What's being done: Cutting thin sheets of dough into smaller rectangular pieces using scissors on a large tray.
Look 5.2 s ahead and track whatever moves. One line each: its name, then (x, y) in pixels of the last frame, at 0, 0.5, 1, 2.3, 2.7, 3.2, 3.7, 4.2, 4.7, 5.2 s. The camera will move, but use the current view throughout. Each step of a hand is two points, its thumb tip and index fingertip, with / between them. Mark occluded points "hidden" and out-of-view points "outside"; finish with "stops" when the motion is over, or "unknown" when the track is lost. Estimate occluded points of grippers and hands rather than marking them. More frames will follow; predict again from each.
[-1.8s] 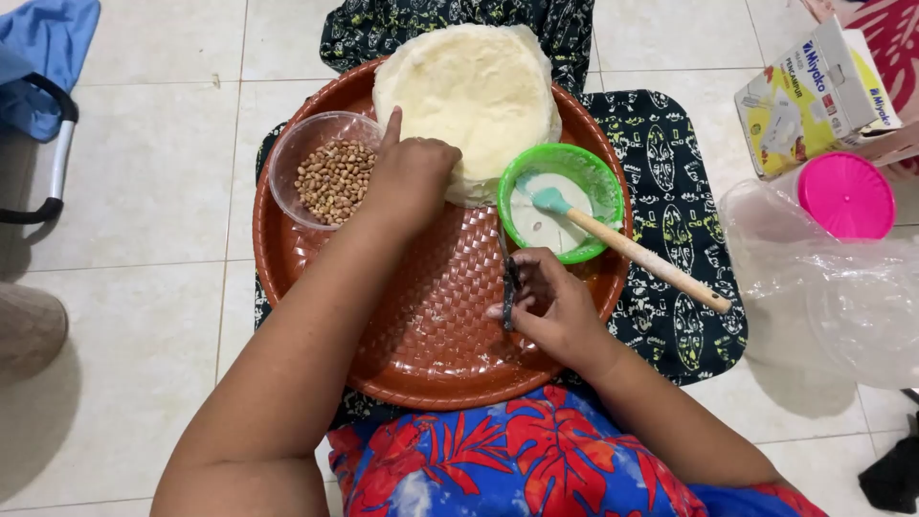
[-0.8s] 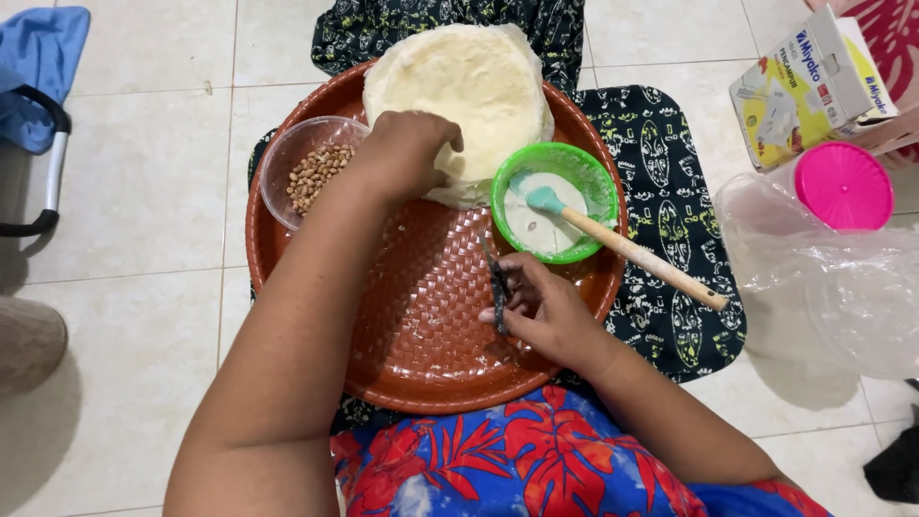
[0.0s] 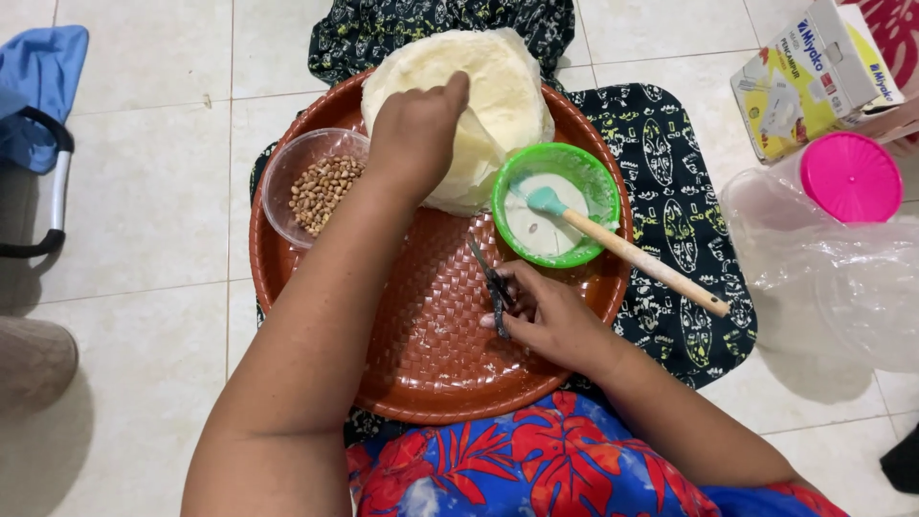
black-handled scissors: (491, 280) (492, 287) (507, 289) (518, 288) (537, 269) (522, 255) (537, 259) (550, 246) (594, 214) (540, 232)
thin dough sheet: (468, 103) (483, 78) (437, 9) (476, 329) (418, 281) (449, 295) (460, 304) (476, 308) (478, 308) (471, 279)
left hand: (448, 112)/(458, 86) (454, 55)/(468, 38) outside (465, 366)/(443, 297) (402, 292)/(394, 264) (441, 300)/(431, 276) (437, 290)/(441, 263) (457, 306)/(459, 274) (436, 311)/(448, 294) (433, 295)/(453, 274)
right hand: (492, 324)/(494, 280) (502, 326)/(495, 279) (503, 314)/(503, 266) (491, 314)/(498, 270) (512, 297)/(514, 251) (488, 300)/(498, 259) (506, 303)/(516, 264) (509, 289)/(522, 241) (535, 249)/(550, 214) (491, 284)/(501, 237)

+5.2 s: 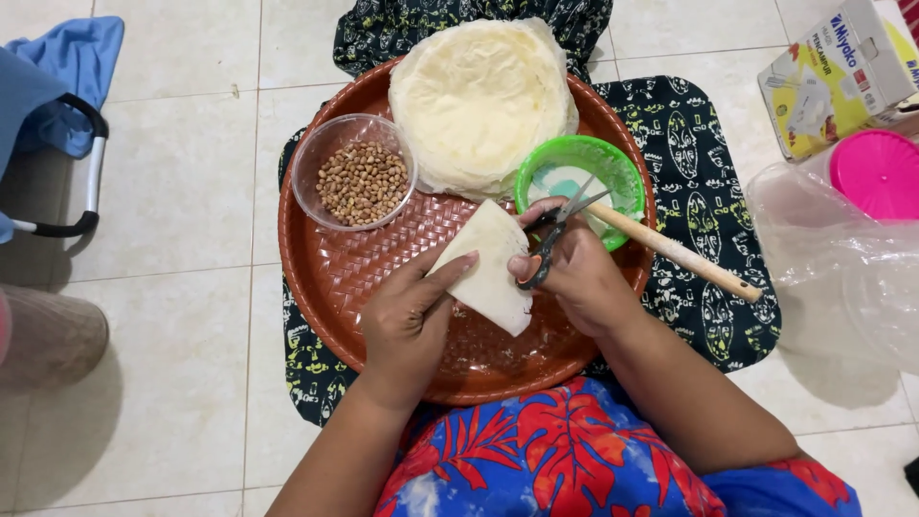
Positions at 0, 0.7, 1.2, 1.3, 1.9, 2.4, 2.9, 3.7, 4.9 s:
black-handled scissors: (560, 221) (544, 227) (579, 223) (567, 243) (541, 280) (513, 327) (514, 316) (517, 310) (519, 300)
thin dough sheet: (490, 267) (498, 267) (454, 251) (456, 251) (430, 258) (430, 260) (430, 261) (436, 263) (446, 265)
left hand: (452, 280)/(473, 259) (451, 302)/(483, 280) (477, 291)/(464, 254) (476, 290)/(463, 254) (460, 284)/(429, 239) (462, 286)/(427, 244) (462, 285)/(427, 242) (474, 289)/(438, 241) (487, 293)/(458, 243)
right hand: (510, 271)/(520, 226) (508, 277)/(523, 221) (522, 280)/(543, 224) (516, 300)/(535, 236) (510, 322)/(513, 261) (497, 377)/(498, 331) (505, 363)/(504, 325) (508, 353)/(504, 322) (504, 336)/(502, 310)

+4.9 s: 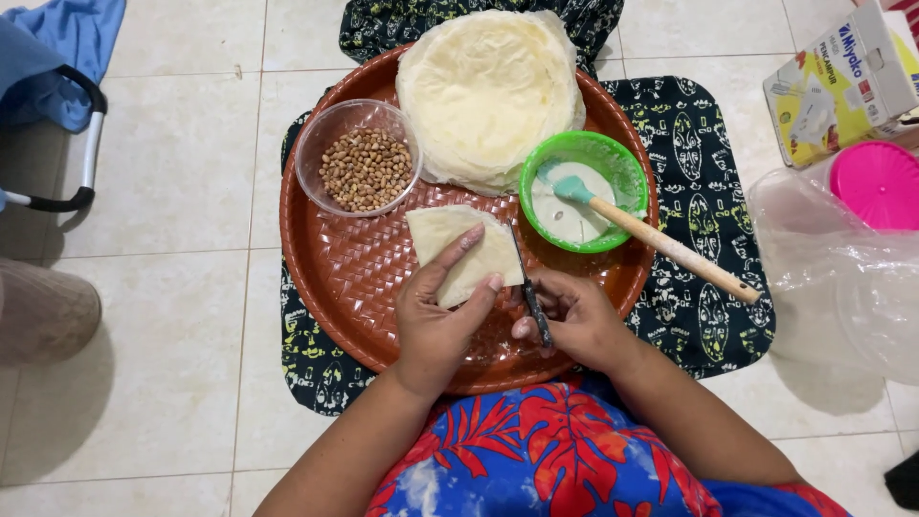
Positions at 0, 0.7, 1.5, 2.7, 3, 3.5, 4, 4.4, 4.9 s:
black-handled scissors: (530, 293) (520, 302) (567, 248) (592, 238) (603, 239) (520, 295) stops
thin dough sheet: (462, 253) (461, 235) (483, 224) (511, 235) (484, 220) (459, 202) (476, 212) (473, 211) (468, 216)
left hand: (502, 283)/(476, 232) (479, 260)/(468, 214) (495, 252)/(478, 194) (506, 267)/(508, 219) (488, 260)/(466, 192) (466, 244)/(421, 171) (487, 257)/(447, 181) (491, 256)/(461, 190) (497, 257)/(468, 197)
right hand: (514, 328)/(512, 302) (506, 327)/(510, 303) (523, 286)/(542, 224) (540, 250)/(567, 219) (536, 262)/(561, 212) (501, 340)/(497, 296) (509, 334)/(508, 297) stops

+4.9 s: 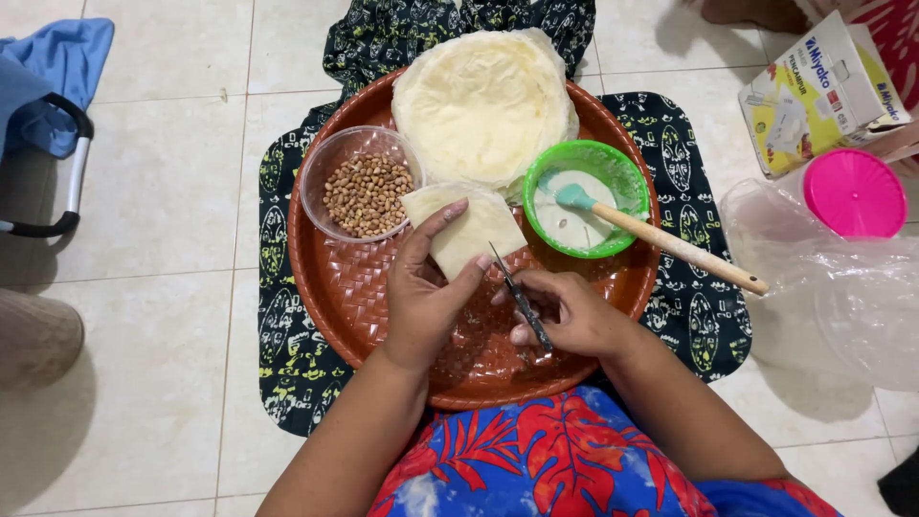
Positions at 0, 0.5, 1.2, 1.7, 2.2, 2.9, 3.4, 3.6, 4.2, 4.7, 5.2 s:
left hand: (496, 266)/(466, 208) (497, 269)/(465, 202) (507, 273)/(471, 203) (491, 271)/(465, 208) (493, 273)/(470, 210) (453, 260)/(444, 196) (481, 271)/(451, 195) stops

